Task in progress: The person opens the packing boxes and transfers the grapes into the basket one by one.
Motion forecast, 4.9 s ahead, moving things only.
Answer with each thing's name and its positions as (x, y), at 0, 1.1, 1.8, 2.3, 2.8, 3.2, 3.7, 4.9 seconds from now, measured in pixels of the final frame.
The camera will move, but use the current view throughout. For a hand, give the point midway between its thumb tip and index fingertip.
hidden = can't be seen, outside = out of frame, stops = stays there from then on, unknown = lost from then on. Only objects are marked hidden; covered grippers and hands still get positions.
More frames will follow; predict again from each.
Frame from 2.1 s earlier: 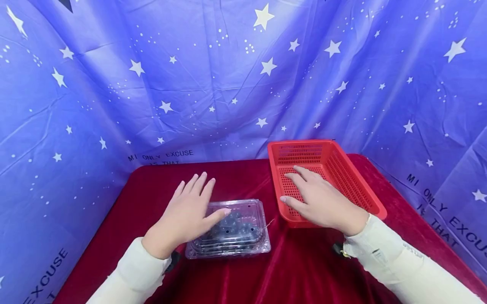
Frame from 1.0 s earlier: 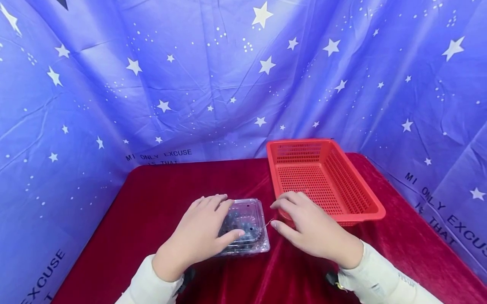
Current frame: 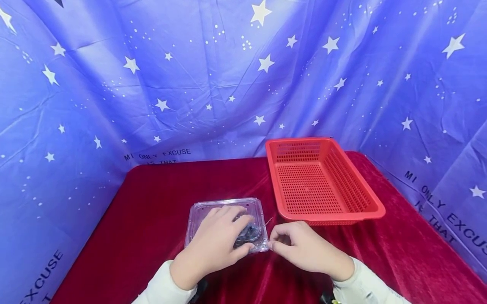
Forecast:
left hand: (259, 233) (265, 245) (264, 252) (264, 251) (264, 251) (265, 249) (260, 248) (222, 253)

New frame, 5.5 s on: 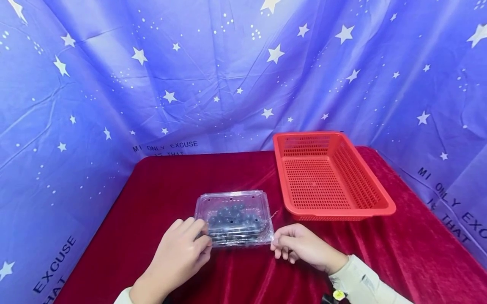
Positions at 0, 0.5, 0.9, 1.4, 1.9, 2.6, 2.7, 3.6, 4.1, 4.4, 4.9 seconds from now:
clear plastic clamshell box: (234, 219) (233, 211) (233, 210) (233, 210) (233, 210) (233, 210) (233, 210) (232, 209) (231, 206) stops
left hand: (212, 244) (213, 231) (204, 234) (203, 235) (203, 235) (203, 225) (204, 223) (206, 198) (205, 187) (206, 179) (206, 173)
right hand: (282, 248) (277, 235) (277, 235) (277, 236) (277, 237) (278, 236) (279, 235) (276, 243) (268, 230) (264, 217) (264, 208)

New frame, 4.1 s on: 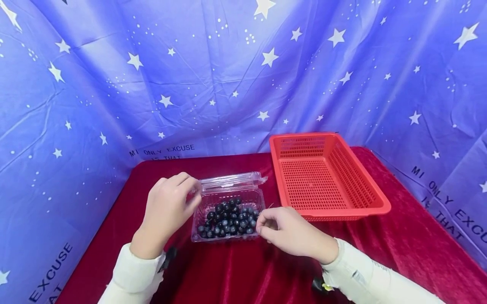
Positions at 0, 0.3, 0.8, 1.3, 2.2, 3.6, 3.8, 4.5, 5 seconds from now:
large bunch of dark grapes: (231, 224) (231, 224) (231, 224) (231, 224) (233, 223) (234, 217) (236, 215) (241, 211) (247, 205)
left hand: (202, 190) (203, 182) (203, 176) stops
right hand: (265, 232) (261, 218) (261, 209) (265, 214) (263, 211) (253, 203) (253, 200) (258, 195) (261, 189)

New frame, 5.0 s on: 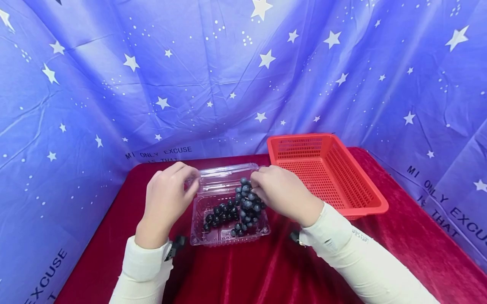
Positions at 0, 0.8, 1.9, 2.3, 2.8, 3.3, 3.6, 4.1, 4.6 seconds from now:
large bunch of dark grapes: (248, 206) (258, 195) (284, 176) (296, 171) (306, 176) (312, 183) (314, 182) (311, 186) (319, 193)
right hand: (261, 190) (269, 182) (300, 161) (315, 159) (326, 164) (328, 172) (326, 175) (325, 177) (331, 184)

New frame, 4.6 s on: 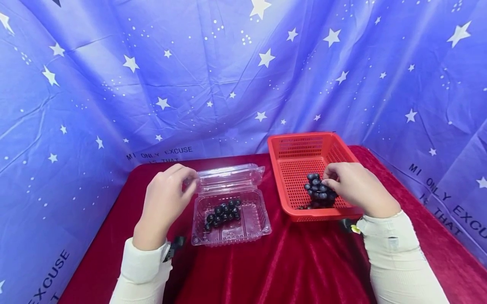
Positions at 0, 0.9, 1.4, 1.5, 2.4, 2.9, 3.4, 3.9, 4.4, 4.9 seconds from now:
right hand: (332, 183) (332, 186) (328, 182) (329, 182) (309, 181) (286, 182) (270, 188) (255, 200) (250, 207) (250, 212)

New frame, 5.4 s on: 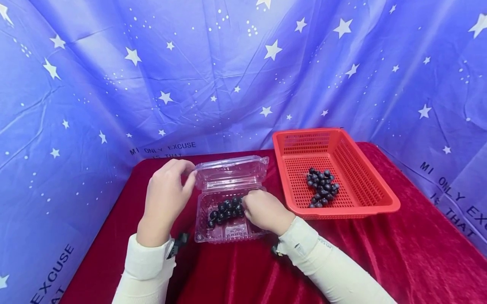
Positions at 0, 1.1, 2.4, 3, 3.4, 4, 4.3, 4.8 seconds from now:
small bunch of black grapes: (227, 211) (226, 213) (229, 211) (233, 207) (235, 205) (239, 200) (241, 197) (245, 193)
left hand: (199, 171) (200, 172) (204, 166) (208, 171) (218, 181) (209, 173) (208, 172) (205, 171)
right hand: (254, 213) (250, 212) (252, 203) (255, 200) (255, 197) (257, 193) (259, 190) (265, 186)

